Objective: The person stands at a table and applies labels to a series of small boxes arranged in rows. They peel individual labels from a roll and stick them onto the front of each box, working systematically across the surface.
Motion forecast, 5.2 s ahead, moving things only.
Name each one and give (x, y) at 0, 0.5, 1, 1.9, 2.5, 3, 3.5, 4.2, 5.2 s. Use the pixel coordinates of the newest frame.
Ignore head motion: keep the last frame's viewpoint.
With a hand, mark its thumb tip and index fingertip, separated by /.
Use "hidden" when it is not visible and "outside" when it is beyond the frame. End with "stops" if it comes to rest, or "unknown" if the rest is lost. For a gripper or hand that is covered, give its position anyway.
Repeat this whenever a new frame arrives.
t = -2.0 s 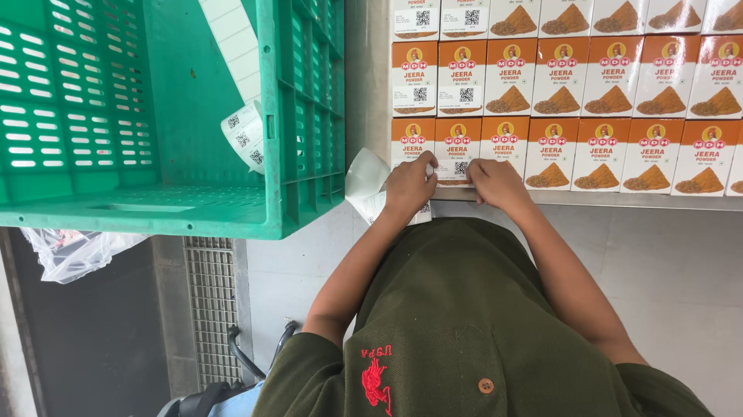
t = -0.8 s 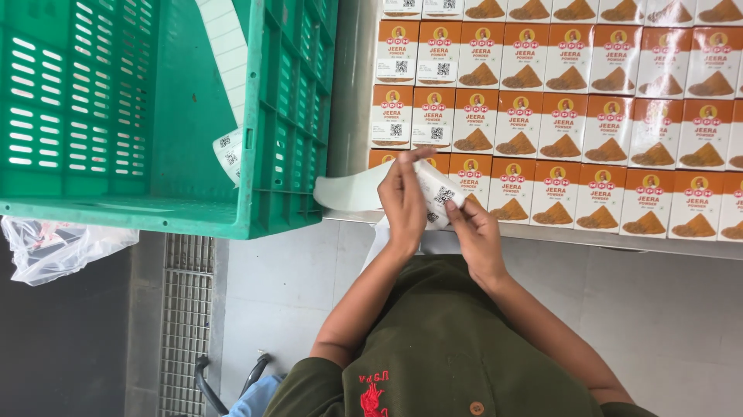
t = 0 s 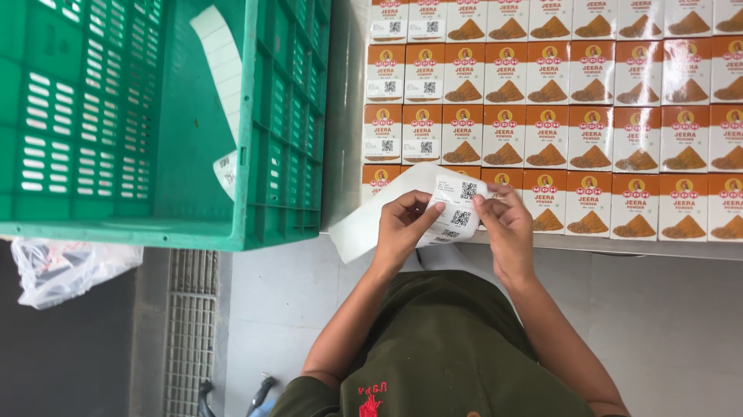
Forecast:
long white strip of QR labels: (427, 185) (428, 228) (414, 188) (441, 182) (449, 185) (455, 187) (458, 199) (450, 177) (438, 181)
white QR code label: (457, 189) (442, 198) (434, 202) (456, 194) (459, 198) (465, 196) (471, 187) (485, 179) (504, 175)
left hand: (441, 207)/(441, 205) (434, 217)/(432, 205) (434, 219)/(434, 211) (449, 213)/(449, 205) (454, 211)/(450, 202) (454, 209)/(448, 201) (453, 209)/(446, 201) (450, 207)/(445, 200) (428, 193)/(427, 188)
right hand: (480, 199)/(481, 190) (440, 215)/(445, 206) (440, 219)/(439, 208) (459, 212)/(461, 202) (466, 201)/(470, 195) (478, 190)/(483, 185) (489, 183)/(496, 181) (505, 177)/(509, 176) (525, 172)/(529, 171)

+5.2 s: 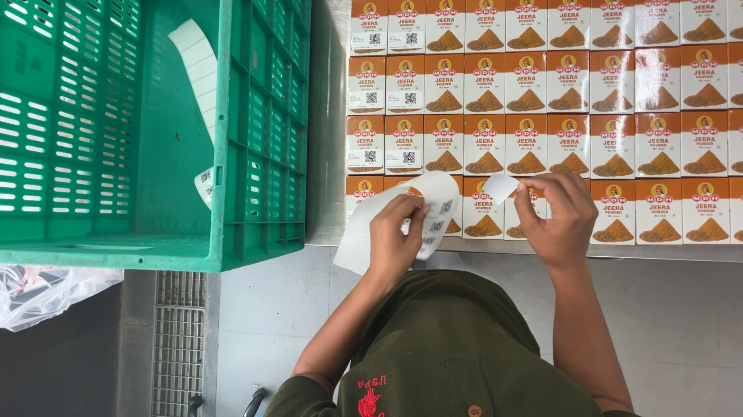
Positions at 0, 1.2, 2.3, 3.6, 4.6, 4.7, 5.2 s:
long white strip of QR labels: (434, 195) (395, 241) (369, 184) (353, 160) (361, 129) stops
white QR code label: (500, 188) (464, 191) (457, 141) (454, 108) (445, 50) (446, 47) (448, 43)
left hand: (424, 207)/(423, 202) (461, 205)/(459, 207) (446, 152)/(440, 153) (429, 117)/(424, 118) (428, 61)/(422, 67) (427, 57)/(423, 63) (432, 56)/(426, 61)
right hand: (521, 185)/(525, 184) (475, 189)/(482, 188) (490, 150)/(484, 148) (476, 115)/(475, 119) (464, 55)/(467, 59) (465, 52)/(467, 54) (468, 47)/(472, 50)

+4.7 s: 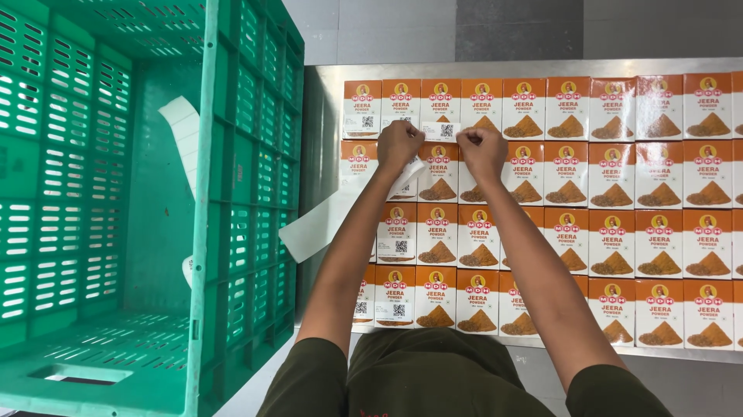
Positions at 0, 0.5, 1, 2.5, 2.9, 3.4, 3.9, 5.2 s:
long white strip of QR labels: (354, 200) (358, 198) (359, 200) (357, 197) (360, 182) (362, 180) (371, 197) (423, 267)
left hand: (422, 135)/(417, 139) (426, 133)/(420, 137) (427, 134)/(421, 137) (422, 134)/(417, 111) (424, 139)/(426, 122) (423, 133)/(424, 121) (427, 146)/(416, 127) (427, 281)/(430, 270)
right hand: (459, 135)/(461, 135) (463, 129)/(466, 131) (462, 131)/(466, 133) (457, 131)/(467, 131) (429, 144)/(433, 118) (439, 139)/(459, 113) (449, 201)/(439, 204) (468, 287)/(483, 277)

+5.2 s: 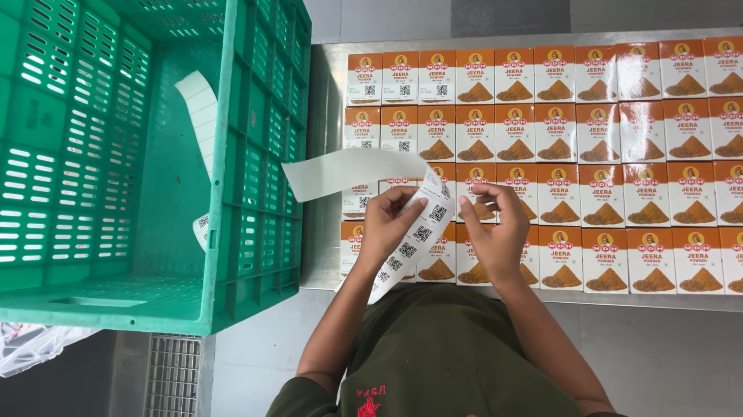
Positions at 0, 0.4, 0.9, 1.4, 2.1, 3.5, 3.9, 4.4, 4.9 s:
long white strip of QR labels: (420, 191) (411, 192) (406, 199) (419, 182) (424, 189) (430, 193) (440, 192) stops
white QR code label: (438, 188) (443, 194) (437, 200) (440, 207) (439, 207) (442, 210) (448, 211) (452, 210) (460, 204)
left hand: (424, 202)/(427, 195) (430, 214)/(428, 206) (429, 220)/(431, 210) (428, 225)/(432, 217) stops
right hand: (462, 200)/(475, 191) (440, 216)/(446, 201) (440, 220)/(439, 208) (442, 224)/(440, 215) (444, 222)/(443, 216) (449, 218)/(452, 215) (456, 212)/(461, 211) (464, 209)/(469, 206) (475, 204)/(478, 199)

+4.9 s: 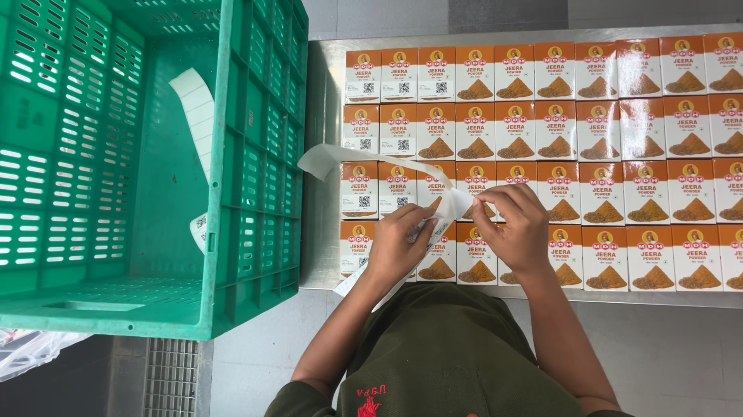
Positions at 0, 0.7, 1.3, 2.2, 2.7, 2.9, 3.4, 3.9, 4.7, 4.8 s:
long white strip of QR labels: (441, 191) (440, 184) (398, 181) (364, 257) (364, 256) (365, 256) (361, 246) (359, 240) (360, 214) (360, 214)
white QR code label: (461, 202) (474, 196) (499, 185) (450, 203) (442, 202) (442, 204) (445, 194) (444, 182) (436, 151) (436, 149)
left hand: (434, 222)/(433, 213) (427, 219)/(429, 210) (382, 199)/(368, 177) (431, 214)/(427, 210) (437, 205)/(438, 205) (435, 206)/(436, 206) (432, 199)/(432, 197) (423, 187)/(419, 188) (419, 155)/(415, 158) (418, 154)/(415, 158)
right hand: (476, 201)/(479, 196) (495, 194)/(498, 192) (515, 186)/(520, 184) (464, 199)/(468, 197) (448, 211)/(452, 209) (442, 217)/(445, 213) (470, 193)/(461, 194) (464, 185)/(464, 182) (451, 149)/(456, 151) (451, 147)/(455, 148)

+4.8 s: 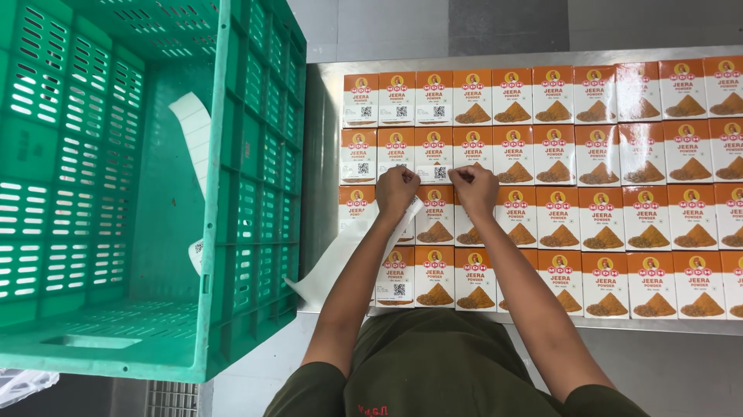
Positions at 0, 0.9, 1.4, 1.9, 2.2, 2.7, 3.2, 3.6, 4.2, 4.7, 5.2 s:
long white strip of QR labels: (358, 237) (358, 234) (359, 234) (359, 235) (359, 235) (359, 228) (362, 223) (363, 222) (365, 236) (412, 226) (408, 218)
left hand: (416, 177)/(414, 180) (419, 176)/(415, 179) (420, 175)/(414, 178) (420, 175)/(414, 179) (420, 175)/(414, 178) (422, 175)/(415, 177) (421, 173)/(411, 163) (421, 173)/(411, 165) (401, 180)/(394, 172) (401, 185)/(396, 175) (409, 224)/(410, 218)
right hand: (450, 171)/(454, 172) (451, 170)/(455, 171) (452, 169)/(455, 171) (451, 169)/(455, 171) (450, 168)/(454, 170) (450, 169)/(455, 172) (426, 183)/(428, 166) (445, 186)/(457, 165) (440, 223)/(426, 235) (433, 235)/(425, 238) (450, 224)/(443, 227)

